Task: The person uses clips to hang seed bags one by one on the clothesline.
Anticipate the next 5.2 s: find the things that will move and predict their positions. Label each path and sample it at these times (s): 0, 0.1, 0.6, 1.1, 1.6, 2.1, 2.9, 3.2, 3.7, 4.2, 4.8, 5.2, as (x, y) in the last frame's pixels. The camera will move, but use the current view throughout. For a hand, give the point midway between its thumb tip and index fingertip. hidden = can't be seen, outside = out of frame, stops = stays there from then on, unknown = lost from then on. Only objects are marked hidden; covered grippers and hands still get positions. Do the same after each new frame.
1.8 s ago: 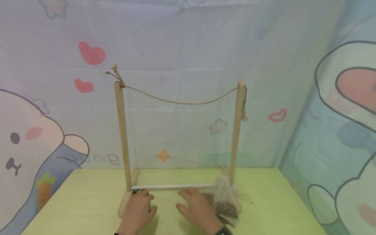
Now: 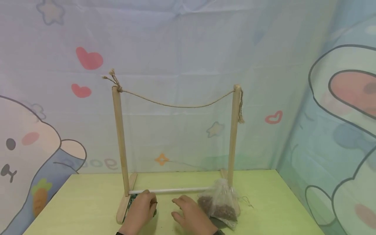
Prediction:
green plastic clip: (155, 211) (157, 208) (169, 202) (173, 203) (174, 201) (172, 199) (165, 197) (164, 197) (164, 196) (164, 196) (161, 194) (159, 184)
mesh bag of brown seeds: (209, 200) (209, 200) (209, 200) (209, 200) (209, 200) (209, 200) (209, 200) (207, 200) (208, 199) (208, 199) (204, 197) (198, 190)
left hand: (164, 199) (165, 196) (174, 195) (178, 197) (178, 192) (178, 189) (172, 187) (171, 187) (171, 187) (170, 187) (168, 185) (166, 177)
right hand: (178, 201) (178, 199) (178, 195) (177, 199) (178, 196) (177, 193) (210, 183) (217, 183) (222, 185) (219, 184) (212, 183) (206, 175)

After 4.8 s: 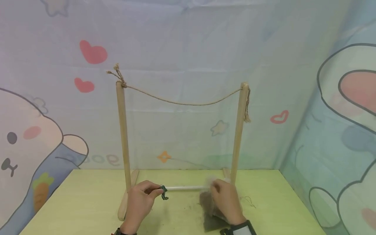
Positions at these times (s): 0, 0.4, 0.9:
green plastic clip: (164, 193) (162, 183) (163, 161)
mesh bag of brown seeds: (207, 196) (202, 190) (196, 181)
left hand: (170, 183) (168, 175) (171, 156)
right hand: (215, 182) (209, 174) (201, 164)

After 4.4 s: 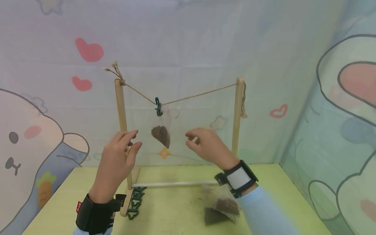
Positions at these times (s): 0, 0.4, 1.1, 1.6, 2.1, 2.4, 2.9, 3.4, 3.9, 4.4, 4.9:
green plastic clip: (133, 213) (133, 213) (133, 213) (133, 213) (133, 213) (136, 212) (137, 209) (139, 203) (161, 194) (174, 192) (178, 192)
left hand: (149, 136) (154, 159) (164, 180) (159, 185) (145, 198) (147, 203) (146, 206) (150, 201) (171, 192) (183, 191) (186, 191)
right hand: (191, 138) (203, 156) (209, 179) (198, 186) (179, 193) (176, 195) (174, 200) (175, 199) (180, 186) (183, 186) (184, 186)

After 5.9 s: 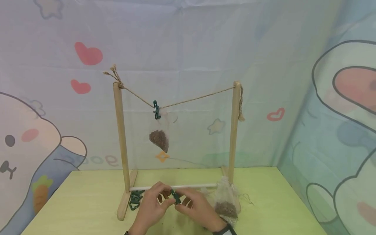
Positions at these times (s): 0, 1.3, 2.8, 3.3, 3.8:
green plastic clip: (176, 197) (168, 198) (174, 173) (177, 144) (174, 116)
mesh bag of brown seeds: (226, 200) (223, 201) (209, 190) (199, 163) (193, 145)
left hand: (181, 189) (174, 188) (180, 167) (183, 139) (180, 113)
right hand: (180, 191) (229, 180) (215, 176) (207, 151) (199, 132)

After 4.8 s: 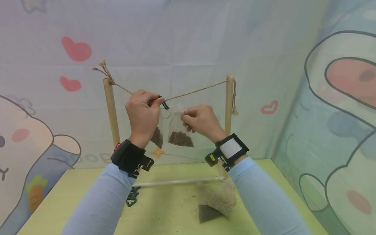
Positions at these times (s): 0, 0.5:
mesh bag of brown seeds: (180, 131) (175, 122)

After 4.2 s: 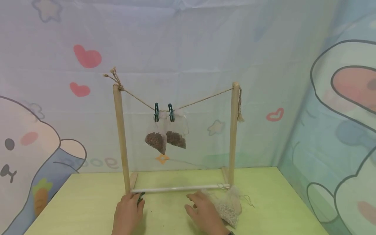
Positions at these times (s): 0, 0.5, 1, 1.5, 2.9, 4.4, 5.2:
green plastic clip: hidden hidden (142, 211) (151, 204) (181, 204) (172, 203) (176, 202)
left hand: (151, 193) (151, 204) (152, 204) (160, 198) (184, 193) (177, 190) (181, 189)
right hand: (191, 195) (187, 198) (186, 200) (185, 201) (184, 198) (228, 184) (238, 191)

